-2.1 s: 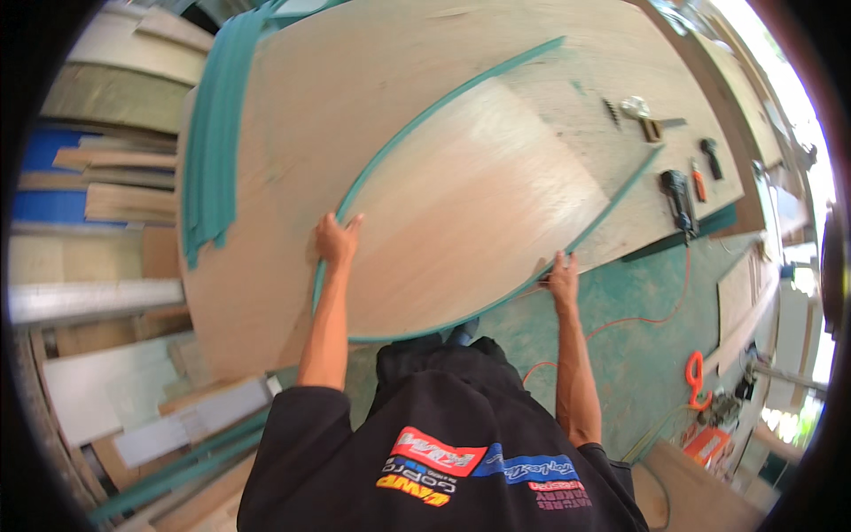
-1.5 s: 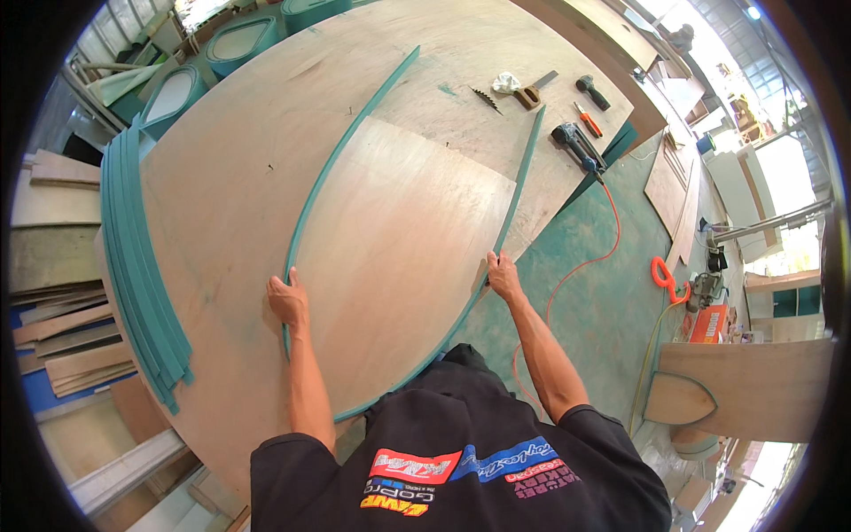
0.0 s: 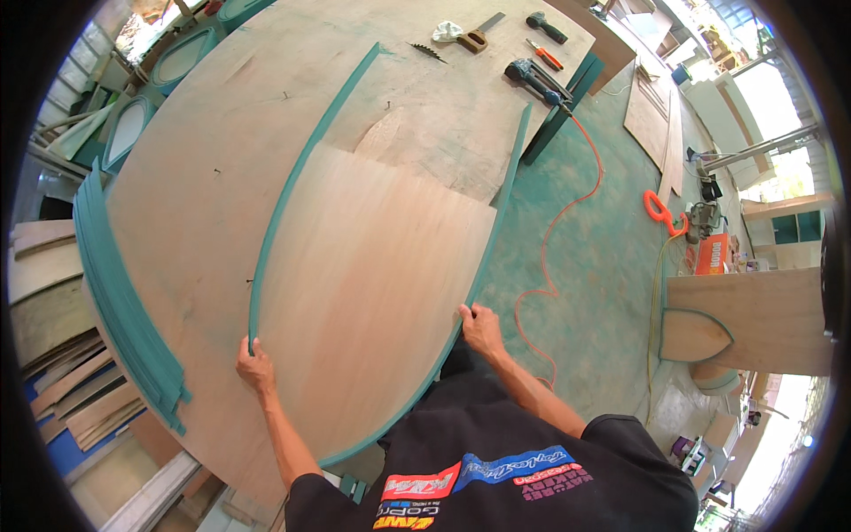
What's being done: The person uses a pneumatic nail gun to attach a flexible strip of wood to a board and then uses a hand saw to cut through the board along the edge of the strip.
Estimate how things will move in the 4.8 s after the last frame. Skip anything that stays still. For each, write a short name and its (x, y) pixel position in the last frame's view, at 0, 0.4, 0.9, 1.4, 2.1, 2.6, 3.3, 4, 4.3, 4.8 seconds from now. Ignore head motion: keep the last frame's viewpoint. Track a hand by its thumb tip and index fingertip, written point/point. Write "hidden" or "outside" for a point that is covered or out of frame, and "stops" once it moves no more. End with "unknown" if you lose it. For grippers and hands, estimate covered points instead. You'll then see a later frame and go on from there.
pointed plywood panel with teal edging: (368, 293) (364, 308) (351, 315) (353, 316) (353, 310) (352, 303) (366, 301) (374, 291) (367, 283) (373, 277)
left hand: (254, 341)/(251, 340) (248, 341)/(246, 343) (245, 319)/(236, 318) (253, 284)/(249, 289) (269, 260)/(267, 259) (265, 252)/(259, 247) (375, 250)/(364, 244) (418, 216)/(392, 211) (426, 222)/(400, 216) (413, 218)/(385, 224)
right hand: (462, 305)/(471, 318) (455, 346)/(456, 361) (482, 288)/(474, 289) (499, 265)/(485, 270) (502, 282)/(495, 281) (489, 285)/(484, 289) (507, 322)/(493, 332) (568, 309)/(567, 311) (586, 220)/(584, 229) (458, 41)/(460, 33)

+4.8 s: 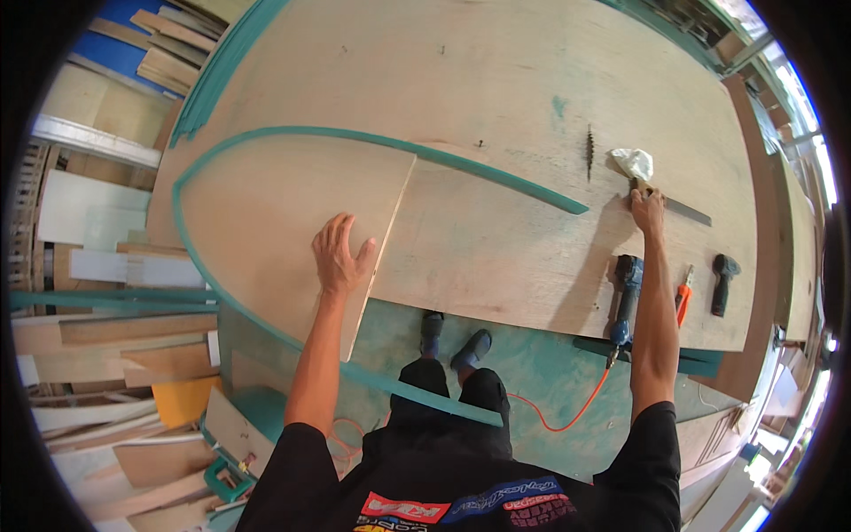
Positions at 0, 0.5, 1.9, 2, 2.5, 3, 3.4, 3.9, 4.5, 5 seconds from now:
hand saw with wooden handle: (662, 202) (684, 192) (323, 400) (325, 397) (326, 392) (334, 387) (335, 387) (326, 403) (326, 398) (338, 387)
left hand: (372, 240)/(351, 216) (359, 246)/(340, 220) (386, 223)/(366, 188) (383, 221)/(363, 187) (387, 231)/(367, 193) stops
right hand: (635, 190)/(648, 189) (666, 209)/(679, 212) (306, 420)/(320, 438) (308, 414)/(325, 428) (307, 401)/(333, 410) (317, 398)/(340, 400) (316, 396)/(339, 401) (302, 415)/(330, 418) (303, 414)/(331, 414) (316, 400)/(341, 399)

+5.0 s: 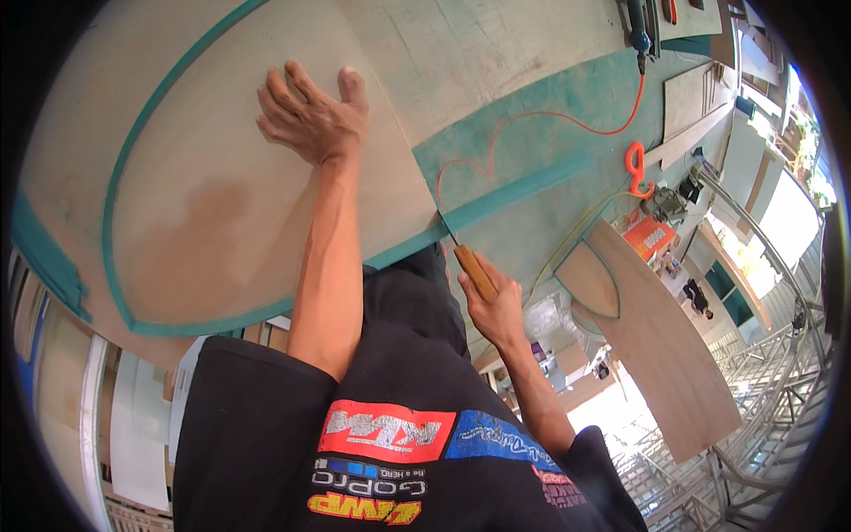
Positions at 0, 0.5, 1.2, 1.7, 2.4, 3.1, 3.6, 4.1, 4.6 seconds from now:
hand saw with wooden handle: (460, 249) (460, 250) (469, 269) (455, 236) (494, 314) (461, 250) (462, 255) (472, 277) (469, 276)
right hand: (463, 280)/(473, 255) (466, 278)/(476, 253) (477, 301)/(484, 275) (462, 273)/(469, 250) (492, 335)/(503, 306) (466, 285)/(476, 261) (470, 291)/(479, 265) (478, 313)/(488, 286) (476, 309)/(486, 283)

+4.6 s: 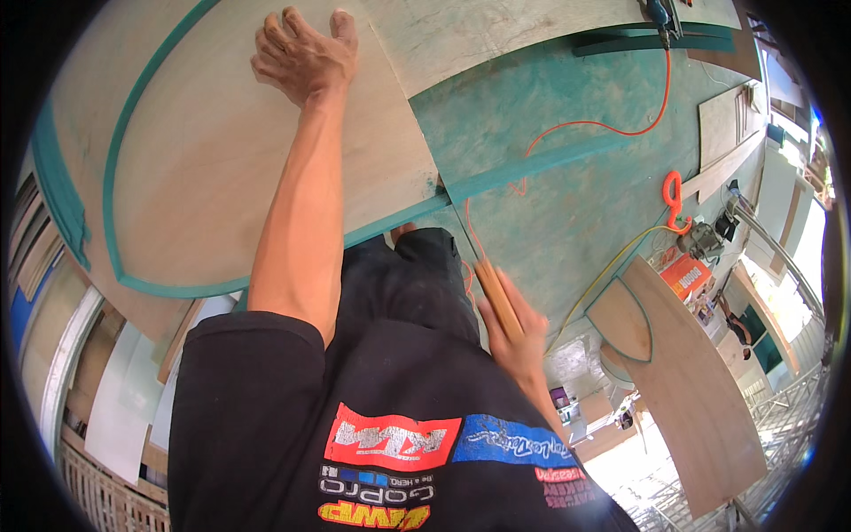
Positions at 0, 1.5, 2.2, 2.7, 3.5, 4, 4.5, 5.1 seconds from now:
pointed plywood panel with teal edging: (259, 149) (266, 114) stops
hand saw with wooden handle: (480, 262) (474, 234) (497, 251) (493, 242) (481, 215) (481, 219) (493, 240) (502, 270)
short teal strip offcut: (531, 165) (561, 156) (560, 138) (564, 136) (572, 143) (568, 143) (562, 139) (535, 127)
left hand: (345, 17)/(292, 10) (510, 176)/(483, 147) (507, 169)/(502, 163) (504, 160)/(506, 153) (506, 167)/(511, 162) (505, 163)/(510, 157) (504, 162)/(507, 154) (501, 145)/(499, 140)
right hand: (485, 306)/(501, 273) (472, 273)/(488, 242) (501, 295)/(519, 263) (502, 282)/(516, 250) (485, 262)/(499, 231) (489, 266)/(502, 237) (503, 277)/(514, 246) (505, 297)/(515, 269)

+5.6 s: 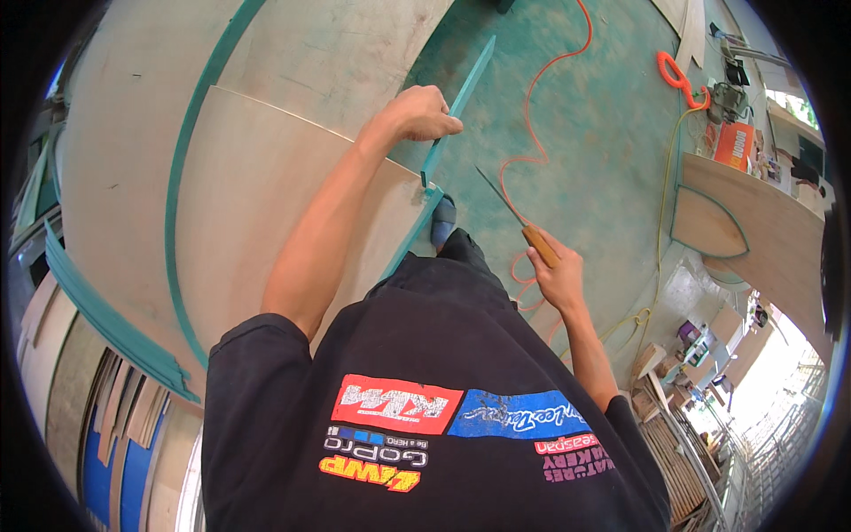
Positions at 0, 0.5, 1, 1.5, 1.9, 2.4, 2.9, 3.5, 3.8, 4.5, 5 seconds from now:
pointed plywood panel with teal edging: (282, 226) (282, 226) (282, 226) (282, 226) (282, 226) (282, 226) (282, 226) (282, 226) (274, 254) (281, 289) (202, 332)
hand saw with wooden handle: (527, 227) (498, 233) (489, 207) (484, 209) (571, 238) (568, 227) (598, 191) (578, 80) (569, 52) (577, 148) (563, 156)
short teal strip offcut: (457, 106) (389, 51) (354, 78) (342, 78) (347, 94) (409, 48) outside outside stops
left hand: (451, 127)/(420, 127) (340, 118)/(330, 121) (320, 159)/(310, 165) (312, 151)/(301, 156) (330, 157)/(333, 173) (410, 86)/(419, 102) outside (323, 320)/(333, 320) (328, 308)/(333, 288) (316, 359)/(322, 333) (202, 468)/(219, 431)
right hand: (531, 249)/(537, 229) (518, 265)/(520, 233) (500, 239)/(504, 211) (500, 238)/(500, 213) (566, 251)/(571, 238) (571, 243)/(576, 232) (599, 205)/(600, 196) (588, 85)/(584, 76) (575, 61)/(569, 53) (591, 162)/(587, 146) (572, 172)/(570, 153)

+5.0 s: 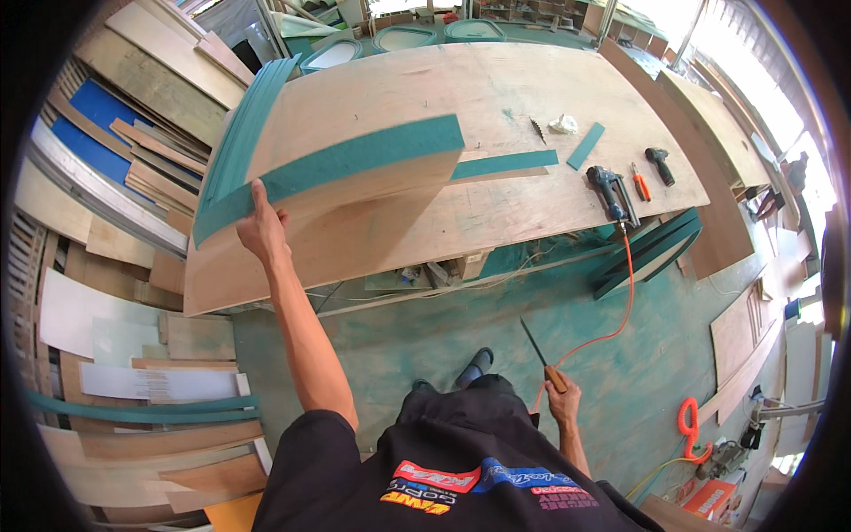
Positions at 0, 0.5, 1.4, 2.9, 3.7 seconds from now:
pointed plywood panel with teal edging: (343, 186) (330, 155) (359, 144) (380, 166) (376, 167)
hand saw with wooden handle: (548, 368) (560, 338) (492, 380) (452, 443) (442, 377)
left hand: (248, 182)/(261, 207) (246, 118)/(248, 114) (277, 86)/(284, 88) (364, 134)/(360, 90) (449, 159)/(462, 78)
right hand: (546, 381)/(554, 371) (561, 357)/(569, 345) (485, 397)/(499, 391) (441, 455)/(456, 455) (422, 396)/(450, 392)

